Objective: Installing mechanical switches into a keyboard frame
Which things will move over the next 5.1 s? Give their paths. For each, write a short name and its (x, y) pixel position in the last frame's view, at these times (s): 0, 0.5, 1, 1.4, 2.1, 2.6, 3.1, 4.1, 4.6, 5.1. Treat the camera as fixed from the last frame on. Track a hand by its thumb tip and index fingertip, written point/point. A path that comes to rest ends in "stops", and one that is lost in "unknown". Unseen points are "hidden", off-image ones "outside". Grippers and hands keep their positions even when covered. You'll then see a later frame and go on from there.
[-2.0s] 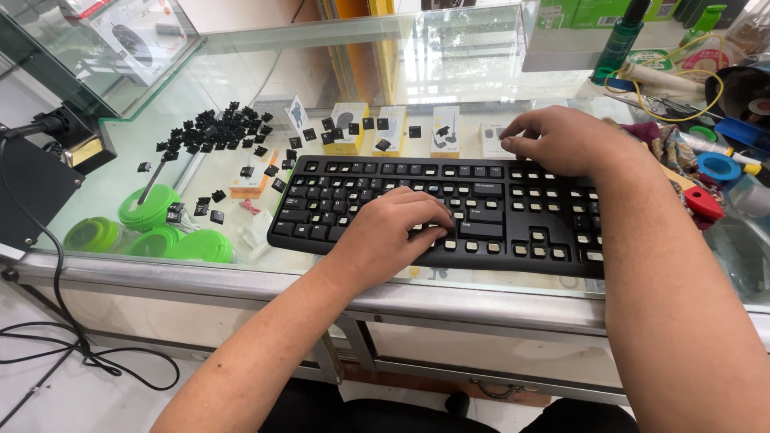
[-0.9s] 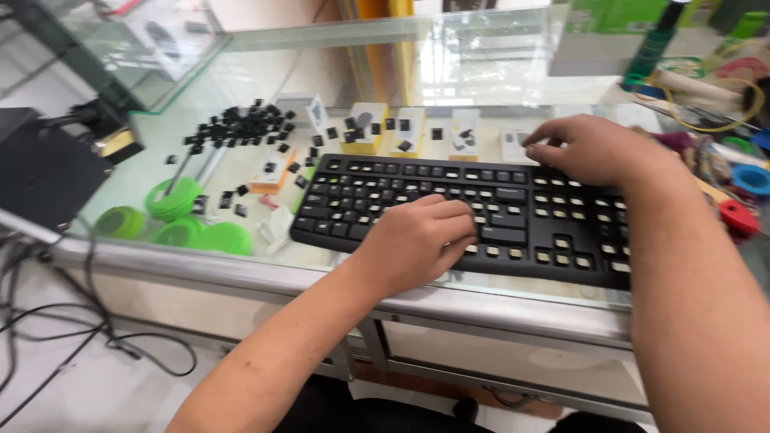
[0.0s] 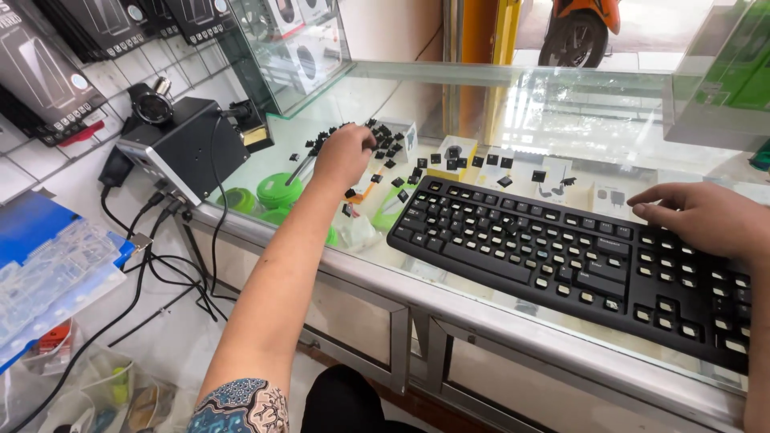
small black keycap: hidden hidden hidden (372, 155) (570, 208) (584, 210) (587, 222) stops
left hand: (365, 150)/(373, 147) (362, 144)/(368, 147) (359, 142)/(364, 146) (372, 158)/(378, 152) (564, 208)/(568, 197) (578, 207)/(576, 201) (573, 217)/(579, 215) (564, 221)/(567, 229) (367, 123)/(371, 127) (353, 155)/(352, 157)
right hand: (636, 205)/(631, 210) (638, 204)/(633, 209) (647, 206)/(638, 209) (643, 206)/(635, 206) (609, 209)/(603, 200) (591, 219)/(591, 202) (594, 224)/(593, 217) (604, 225)/(597, 221) (616, 201)/(608, 199) (624, 198)/(613, 198)

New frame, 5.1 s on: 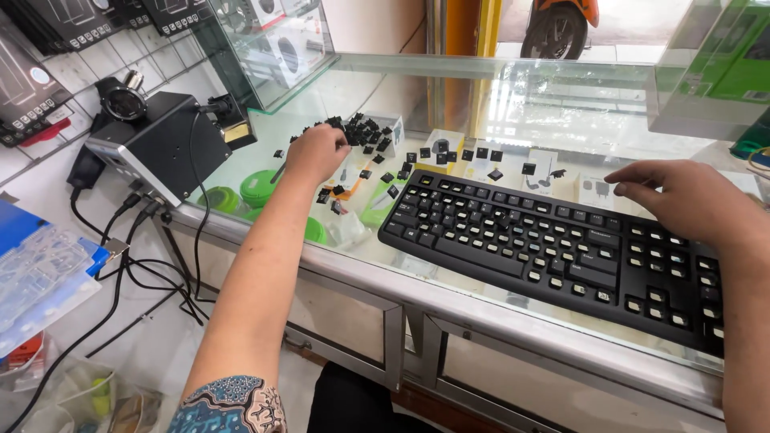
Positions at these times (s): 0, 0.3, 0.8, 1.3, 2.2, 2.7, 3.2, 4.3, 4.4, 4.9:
small black keycap: hidden hidden (348, 152) (353, 143) (448, 184) hidden hidden hidden hidden hidden
left hand: (345, 147)/(343, 149) (339, 143)/(342, 151) (349, 154)/(358, 154) (364, 151)/(367, 142) (441, 184)/(447, 189) (375, 135)/(384, 134) (323, 148)/(340, 151) (330, 164)/(336, 163) (329, 160)/(341, 163) (332, 170)/(344, 164)

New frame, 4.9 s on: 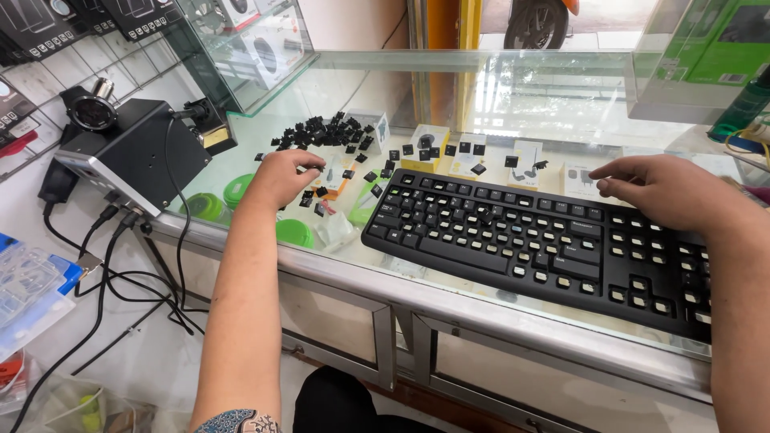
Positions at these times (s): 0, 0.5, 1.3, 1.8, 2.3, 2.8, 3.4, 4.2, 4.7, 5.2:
small black keycap: (306, 170) (402, 183) (431, 195) (430, 194) (433, 197) hidden hidden hidden hidden hidden
left hand: (312, 172)/(325, 165) (399, 187)/(401, 181) (430, 199)/(431, 196) (428, 195)/(433, 194) (429, 199)/(433, 201) (410, 173)/(417, 172) (250, 143)/(263, 139) (285, 152)/(294, 150) (288, 162)/(299, 154) (285, 155)/(285, 161)

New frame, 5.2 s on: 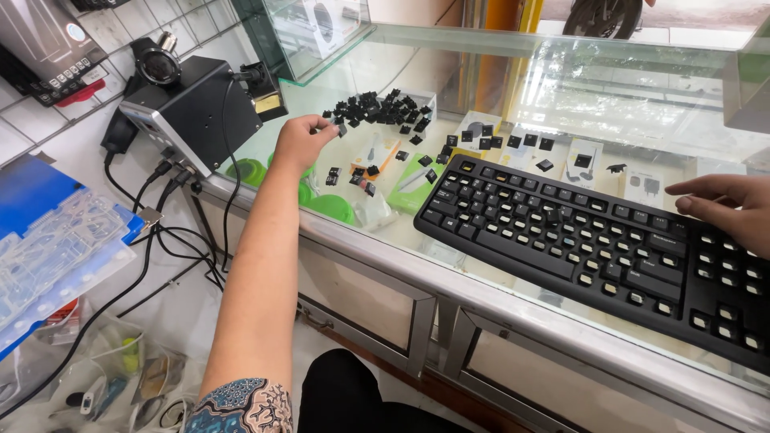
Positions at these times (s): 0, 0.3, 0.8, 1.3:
small black keycap: (339, 129) (350, 142) (367, 131) (537, 154)
left hand: (337, 129)/(335, 136) (340, 139)/(340, 143) (367, 133)/(365, 135) (536, 151)/(532, 150)

